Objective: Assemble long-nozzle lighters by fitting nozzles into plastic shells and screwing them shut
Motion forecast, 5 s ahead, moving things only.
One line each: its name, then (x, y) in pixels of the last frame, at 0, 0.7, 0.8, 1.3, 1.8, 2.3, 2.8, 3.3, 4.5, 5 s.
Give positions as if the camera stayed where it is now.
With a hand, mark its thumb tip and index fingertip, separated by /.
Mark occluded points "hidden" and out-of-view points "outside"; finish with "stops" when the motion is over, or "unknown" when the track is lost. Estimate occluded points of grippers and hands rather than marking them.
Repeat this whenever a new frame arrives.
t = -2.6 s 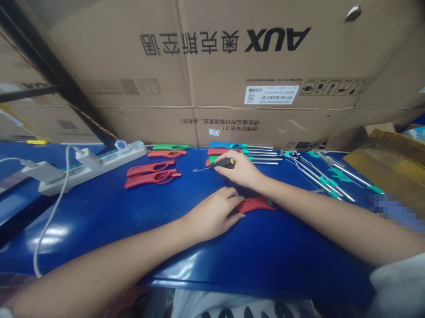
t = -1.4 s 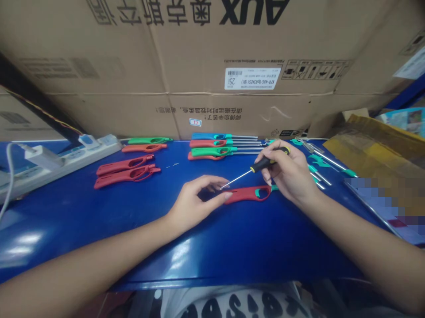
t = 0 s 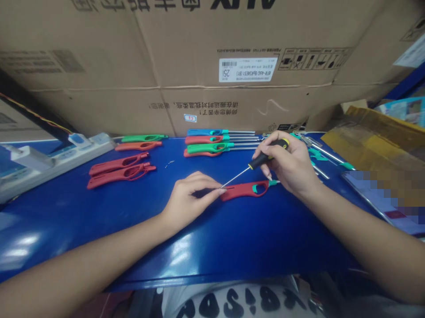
black and yellow screwdriver: (259, 161) (236, 164) (238, 163) (245, 156) (240, 161) (228, 162) (229, 159) (231, 160) (237, 167) (229, 162)
left hand: (224, 191)/(226, 192) (232, 203)/(230, 203) (231, 203)/(230, 203) (229, 205)/(230, 182) (227, 203)/(230, 188) (228, 201)/(233, 190) (228, 202)/(230, 192) stops
right hand: (260, 148)/(268, 148) (234, 181)/(219, 142) (233, 179)/(223, 138) (236, 169)/(242, 130) (233, 175)/(234, 138) (222, 171)/(209, 146) (226, 158)/(213, 141) (229, 160)/(210, 142) (227, 171)/(215, 152) (232, 158)/(215, 148)

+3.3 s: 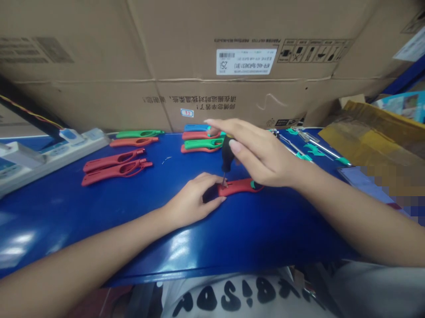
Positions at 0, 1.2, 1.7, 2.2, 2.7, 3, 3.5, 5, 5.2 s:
black and yellow screwdriver: (228, 155) (234, 162) (226, 157) (236, 157) (228, 155) (227, 156) (233, 158) (227, 158) (228, 160)
right hand: (227, 155)/(207, 137) (224, 166)/(212, 147) (229, 153)/(212, 142) (231, 162)/(217, 142) (238, 150)/(213, 138) (234, 152)/(212, 138) (225, 160)/(213, 140) (229, 158)/(208, 145) (230, 159)/(207, 145)

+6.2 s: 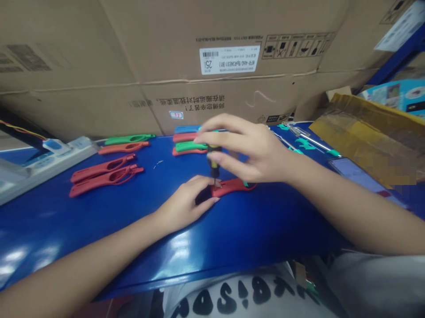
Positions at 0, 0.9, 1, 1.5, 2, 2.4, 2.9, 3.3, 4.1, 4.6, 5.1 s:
black and yellow screwdriver: (214, 160) (216, 155) (217, 160) (215, 157) (273, 118) (279, 135) (270, 144) (271, 146) (267, 146) hidden hidden
red long-nozzle lighter: (233, 185) (234, 185) (234, 187) (233, 187) (220, 187) (204, 151) (194, 124) (196, 124) (195, 125) stops
left hand: (217, 199)/(219, 189) (217, 199)/(220, 188) (217, 199)/(220, 188) (218, 198)/(220, 189) (203, 200)/(213, 178) (198, 156)/(201, 155) (188, 126)/(189, 128) (190, 126)/(192, 126) (187, 126)/(189, 125) (188, 127)/(189, 124) (165, 124)/(164, 124)
right hand: (213, 160)/(198, 150) (215, 157)/(193, 144) (210, 169)/(199, 152) (210, 161)/(199, 150) (256, 126)/(260, 119) (270, 136)/(269, 136) (269, 153)/(262, 147) (270, 149)/(263, 142) (264, 147)/(258, 143) (262, 147)/(257, 141) (257, 147)/(248, 143)

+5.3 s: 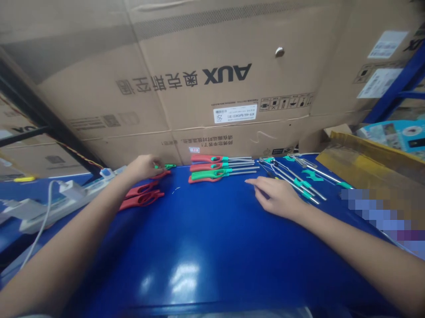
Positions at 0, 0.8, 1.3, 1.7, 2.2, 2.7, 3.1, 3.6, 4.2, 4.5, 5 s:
orange-red lighter shell half: (158, 175) (196, 180) (221, 218) (222, 204) (230, 220) (230, 219) (229, 219) (228, 219) (213, 220) stops
orange-red lighter shell half: (158, 173) (196, 178) (222, 212) (233, 185) (223, 202) (224, 203) (215, 204) stops
metal nozzle with white wires: hidden hidden hidden hidden hidden (305, 171) (304, 170) (297, 168) (258, 185) (247, 199) (243, 218)
left hand: (166, 170)/(162, 169) (186, 185)/(187, 185) (224, 229)/(228, 202) (217, 209)/(216, 194) (218, 211)/(222, 202) (216, 216)/(226, 208) (215, 217)/(225, 209) (211, 217)/(225, 209) (211, 210)/(214, 199) (220, 215)/(221, 214) (213, 207)/(213, 206)
right hand: (257, 188)/(245, 182) (244, 205)/(235, 193) (245, 220)/(245, 221) (256, 181)/(261, 187) (258, 187)/(267, 192) (292, 173)/(292, 175) (292, 175)/(292, 176) (291, 164)/(291, 169) (257, 189)/(260, 195) (246, 203)/(243, 201) (247, 218)/(245, 222)

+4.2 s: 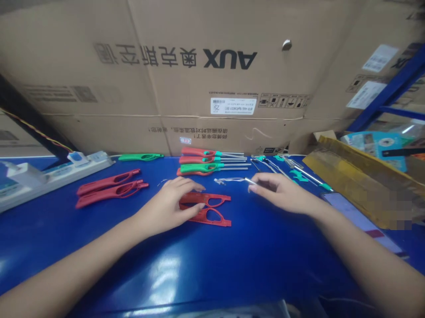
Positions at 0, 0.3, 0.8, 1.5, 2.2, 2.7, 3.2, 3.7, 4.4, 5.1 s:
orange-red lighter shell half: (205, 217) (206, 218) (204, 217) (205, 218) (207, 217) (210, 219) (214, 222) stops
metal nozzle with white wires: (251, 182) (239, 195) (234, 215) (231, 223) (235, 218) (238, 219) (235, 222) stops
left hand: (200, 206)/(204, 195) (210, 212)/(211, 210) (203, 203)/(203, 202) (200, 212)/(206, 212) (204, 214)/(208, 212) (209, 217)/(214, 215) (213, 221)/(221, 218) (212, 226)/(221, 216) (213, 226)/(219, 216) (213, 227)/(217, 220)
right hand: (250, 186)/(251, 192) (238, 200)/(234, 198) (238, 215)/(234, 219) (237, 225)/(231, 226) (243, 220)/(247, 224) (241, 220)/(248, 219) (224, 218)/(222, 216) (225, 217)/(219, 217) (226, 216)/(219, 217) (225, 219)/(220, 220)

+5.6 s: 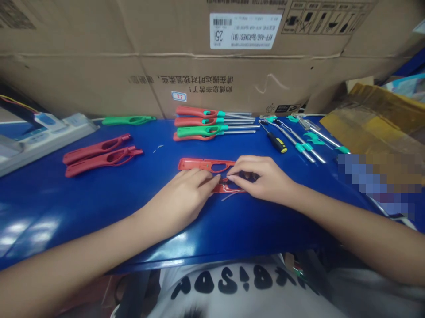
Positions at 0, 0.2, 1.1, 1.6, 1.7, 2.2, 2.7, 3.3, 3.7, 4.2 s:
metal nozzle with white wires: (240, 187) (240, 187) (247, 186) (249, 186) (249, 187) (250, 187) (248, 186) (246, 186) stops
left hand: (212, 192)/(222, 181) (214, 192)/(223, 184) (211, 192)/(225, 185) (211, 193)/(227, 184) (211, 193)/(227, 185) (212, 193)/(229, 185) (212, 194)/(226, 192) (213, 193)/(226, 192) (206, 199)/(222, 195) (203, 199)/(227, 192)
right hand: (231, 178)/(227, 179) (229, 180)/(230, 183) (252, 185)/(256, 188) (257, 183)/(261, 189) (256, 184)/(263, 190) (258, 185)/(262, 191) (246, 187)/(255, 189) (246, 195)/(241, 193) (242, 190)/(243, 192) (240, 189)/(236, 192)

